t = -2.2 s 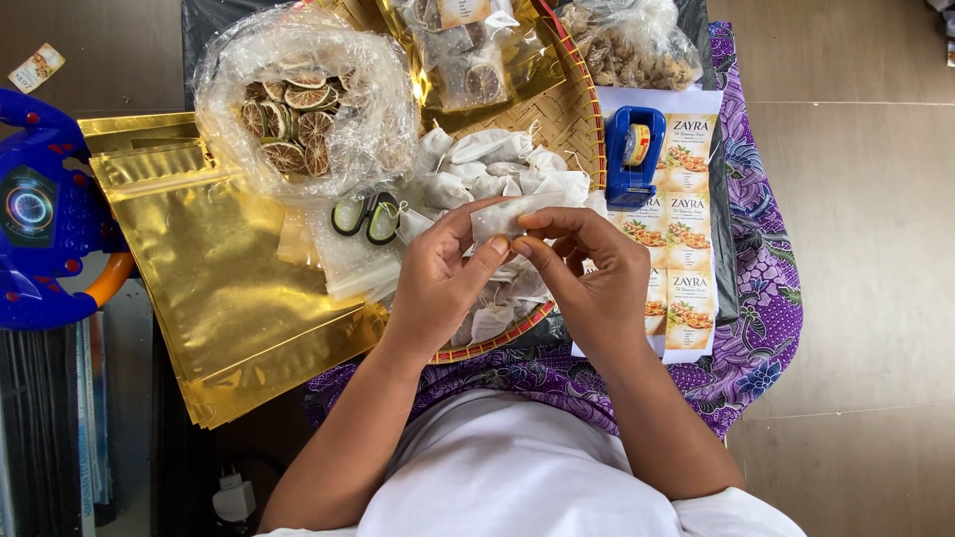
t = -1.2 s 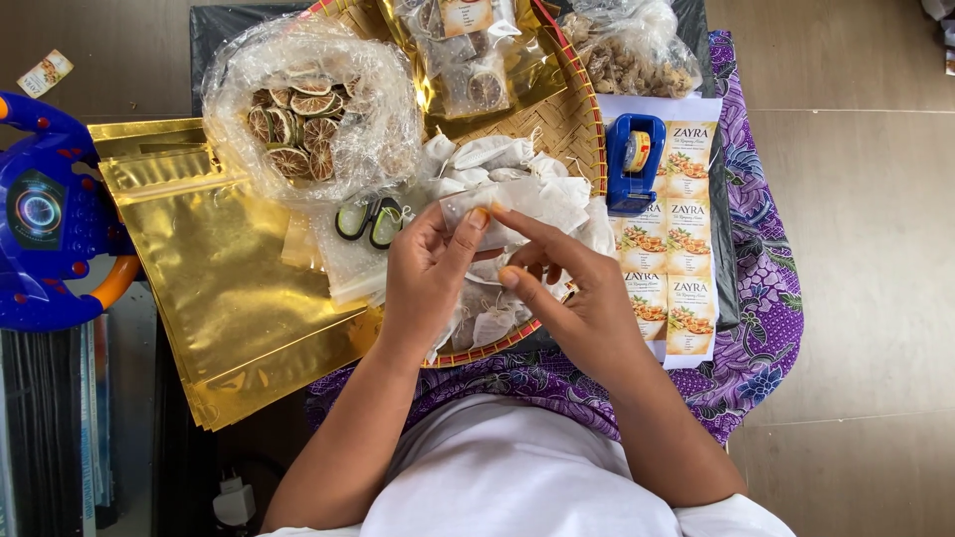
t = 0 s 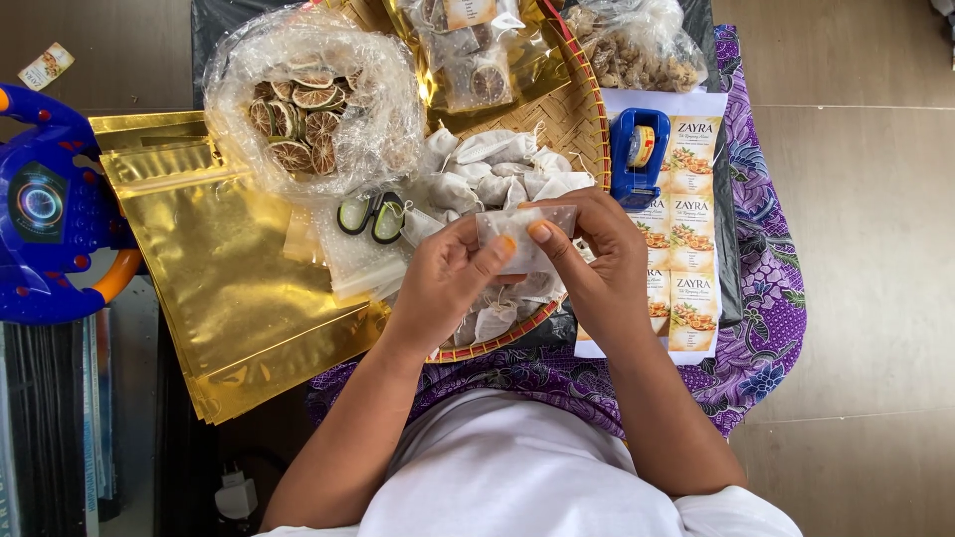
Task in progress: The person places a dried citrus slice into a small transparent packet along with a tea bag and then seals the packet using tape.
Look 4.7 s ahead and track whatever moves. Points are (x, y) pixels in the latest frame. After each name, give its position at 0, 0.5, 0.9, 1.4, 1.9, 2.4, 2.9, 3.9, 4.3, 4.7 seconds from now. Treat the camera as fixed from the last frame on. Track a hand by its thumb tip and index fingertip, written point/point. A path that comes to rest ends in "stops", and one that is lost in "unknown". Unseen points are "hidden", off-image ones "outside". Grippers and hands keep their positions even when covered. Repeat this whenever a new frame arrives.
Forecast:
small clear packet prefilled with tea bag and citrus slice: (522, 239) (511, 230) (510, 226) (500, 216) (537, 179) (485, 142) (433, 151) stops
left hand: (512, 242)/(520, 233) (496, 218)/(512, 194) (493, 217)/(482, 204) (489, 223)/(496, 205) (469, 212)/(455, 149) (407, 231)/(412, 192) (315, 252)/(333, 221) (371, 292)/(371, 262) (379, 290)/(375, 270) (379, 281)/(376, 270)
right hand: (534, 222)/(529, 211) (529, 226)/(527, 221) (525, 224)/(529, 202) (542, 231)/(545, 185) (558, 185)/(561, 169) (504, 148)/(517, 98) (446, 178)/(456, 142) (400, 302)/(381, 283) (405, 292)/(406, 289) (407, 298)/(405, 296)

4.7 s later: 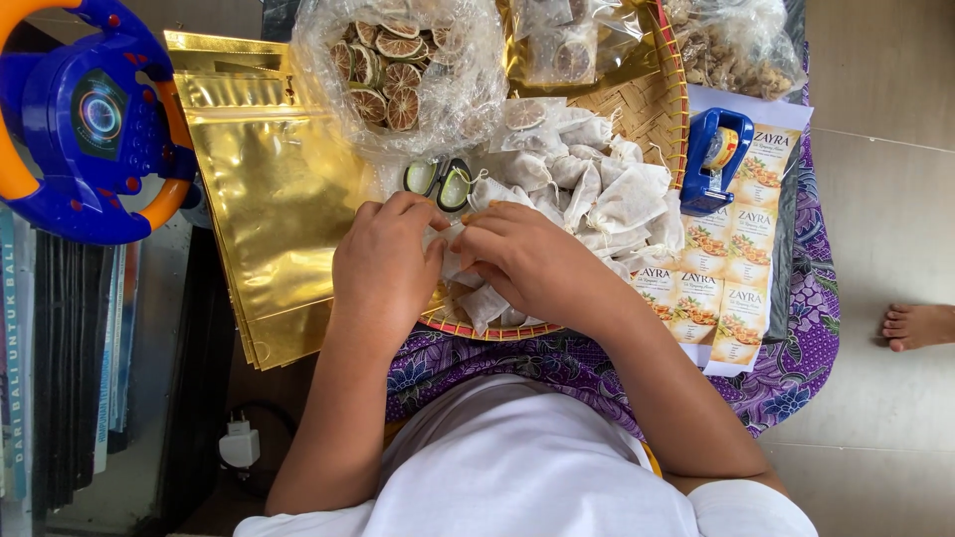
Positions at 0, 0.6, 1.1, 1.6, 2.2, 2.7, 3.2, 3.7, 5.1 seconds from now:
small translucent dotted packet: hidden hidden hidden hidden hidden (442, 233) (442, 237) (442, 234) (480, 187)
left hand: (440, 247)/(439, 235) (432, 231)/(432, 227) (429, 223)/(428, 220) (428, 219)/(425, 216) (458, 235)/(440, 222) (414, 204)/(414, 207) (415, 214)/(408, 208) (417, 212)/(412, 212) (408, 244)/(417, 188)
right hand: (471, 268)/(472, 265) (478, 276)/(480, 272) (484, 278)/(492, 281) (495, 289)/(501, 290) (497, 273)/(490, 272) (474, 284)/(457, 259) (446, 270)/(456, 248) (440, 224)/(460, 203) (507, 179)/(505, 155)

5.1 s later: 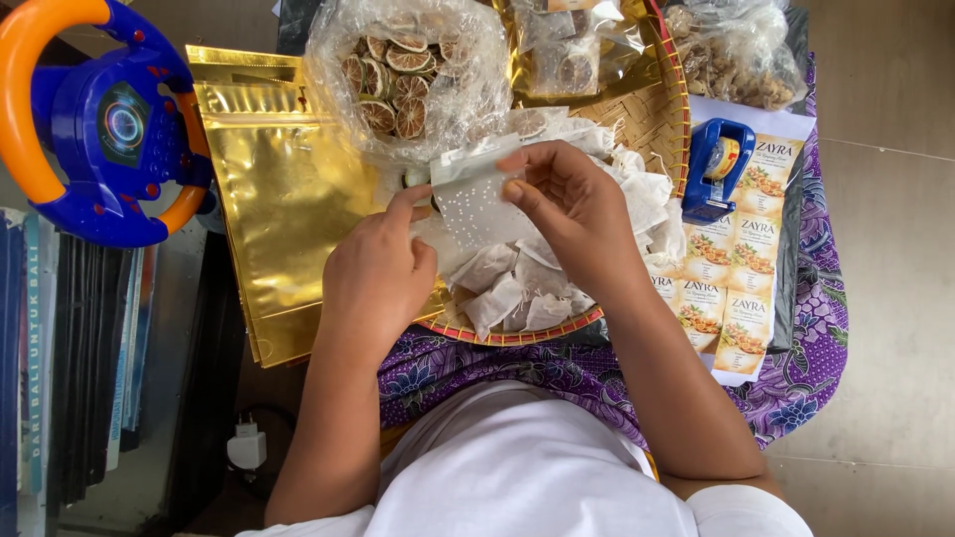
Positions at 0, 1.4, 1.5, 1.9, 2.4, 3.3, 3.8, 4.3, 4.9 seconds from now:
small translucent dotted packet: (482, 195) (637, 255) (643, 264) (651, 238) (583, 183) (569, 181) (573, 188) (578, 202) (585, 204)
white drawstring tea bag: (642, 200) (642, 200) (642, 200) (642, 200) (642, 200) (630, 208) (657, 192) (674, 198) (643, 193)
left hand: (413, 250)/(422, 195) (624, 238)/(612, 266) (622, 245)/(611, 276) (663, 260)/(641, 212) (561, 208)/(549, 215) (551, 200)/(538, 212) (551, 205)/(534, 218) (557, 210)/(540, 223) (563, 217)/(543, 228)
right hand: (508, 187)/(507, 164) (642, 268)/(650, 254) (631, 290)/(645, 274) (643, 246)/(670, 252) (721, 215)/(733, 186) (645, 213)/(636, 196) (692, 213)/(687, 161) (666, 203)/(694, 179) (633, 201)/(685, 179)

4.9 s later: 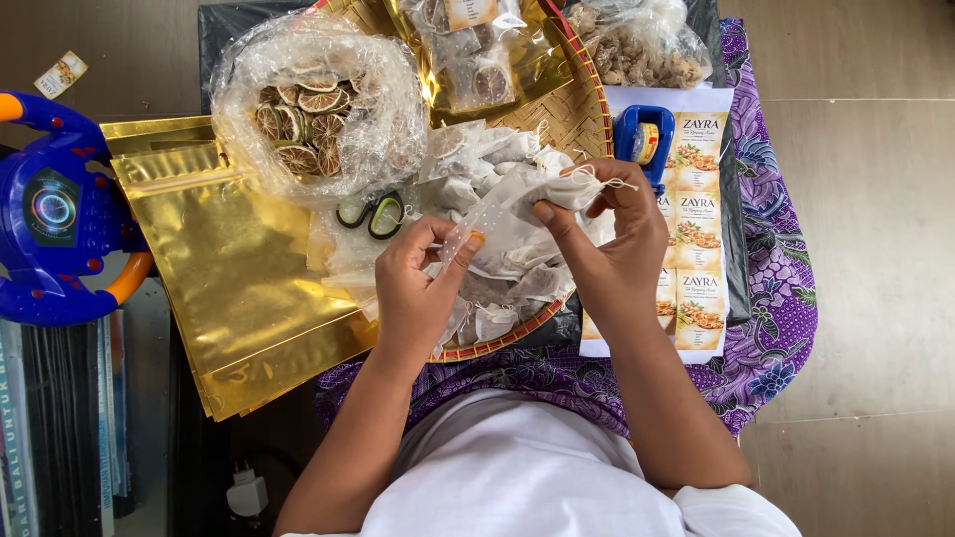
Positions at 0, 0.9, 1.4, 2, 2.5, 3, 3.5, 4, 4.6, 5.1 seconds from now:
small translucent dotted packet: (494, 218) (494, 216) (502, 218) (505, 220) (506, 211) (501, 204) (500, 215) (497, 229) (487, 243) (485, 243)
white drawstring tea bag: (564, 194) (518, 208) (487, 226) (485, 236) (476, 242) (485, 229) (489, 237) (490, 254) (482, 263) (480, 266)
left hand: (476, 233)/(462, 246) (477, 243)/(481, 241) (496, 252)/(486, 221) (501, 254)/(491, 220) (499, 259)/(488, 219) (480, 253)/(484, 225) (475, 250)/(439, 178) (483, 253)/(480, 220) (470, 245)/(470, 235) (470, 246)/(467, 236)
right hand: (537, 208)/(582, 179) (546, 201)/(552, 199) (531, 202)/(521, 205) (490, 238)/(506, 203) (490, 231)/(500, 229) (506, 218)/(493, 195) (518, 223)/(518, 207) (500, 238)/(511, 223) (492, 244)/(492, 237) (481, 256)/(488, 245)

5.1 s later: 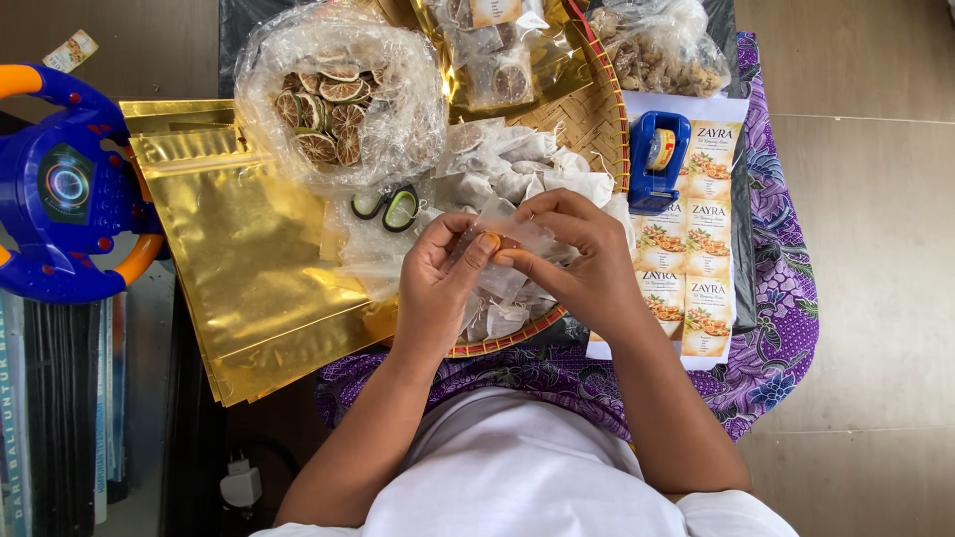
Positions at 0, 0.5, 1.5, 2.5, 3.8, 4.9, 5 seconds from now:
small translucent dotted packet: (504, 239) (497, 234) (393, 206) (440, 210) (517, 231) stops
white drawstring tea bag: (500, 261) (492, 249) (393, 220) (434, 239) (493, 250) stops
dried citrus slice: hidden hidden hidden (431, 155) (554, 211) (553, 228) (553, 229)
left hand: (489, 240)/(486, 231) (488, 245)/(483, 220) (392, 239)/(386, 216) (430, 226)/(425, 219) (501, 244)/(502, 234) (515, 241)/(504, 221) (518, 247)/(501, 219)
right hand: (500, 251)/(508, 241) (511, 236)/(515, 228) (379, 132)/(352, 114) (451, 138)/(441, 144) (579, 198)/(571, 183) (551, 225)/(569, 192) (549, 227)/(561, 197)

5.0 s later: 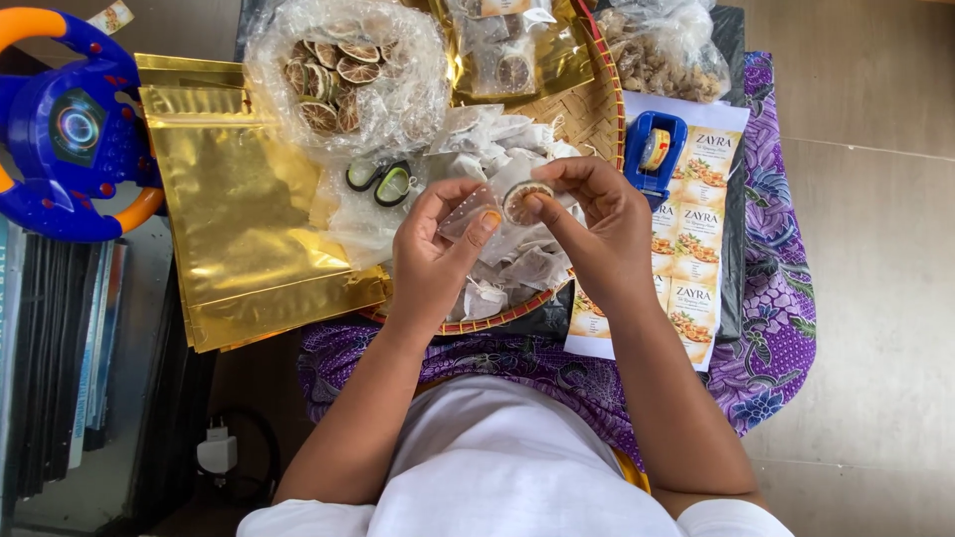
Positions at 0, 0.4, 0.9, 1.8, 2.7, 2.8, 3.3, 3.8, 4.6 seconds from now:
small translucent dotted packet: (489, 204) (490, 199) (499, 193) (510, 194) (497, 188) (498, 187) (503, 195) (497, 189) (483, 179)
white drawstring tea bag: (467, 216) (468, 211) (474, 201) (487, 201) (473, 199) stops
dried citrus slice: (528, 203) (515, 203) (518, 199) (512, 201) (505, 198) (508, 197) (502, 204) (490, 204) (476, 203)
left hand: (492, 216)/(479, 189) (494, 223)/(467, 162) (500, 218)/(482, 168) (513, 221)/(493, 173) (496, 225)/(483, 179) (493, 227)/(480, 177) (493, 231)/(487, 180) (480, 204)/(488, 181) (457, 190)/(464, 182)
right hand: (524, 200)/(538, 172) (530, 190)/(537, 172) (518, 201)/(532, 172) (531, 187)/(540, 178) (508, 195)/(529, 176) (502, 198)/(524, 175) (518, 195)/(526, 186) (498, 196)/(502, 185) (495, 205)/(521, 129)

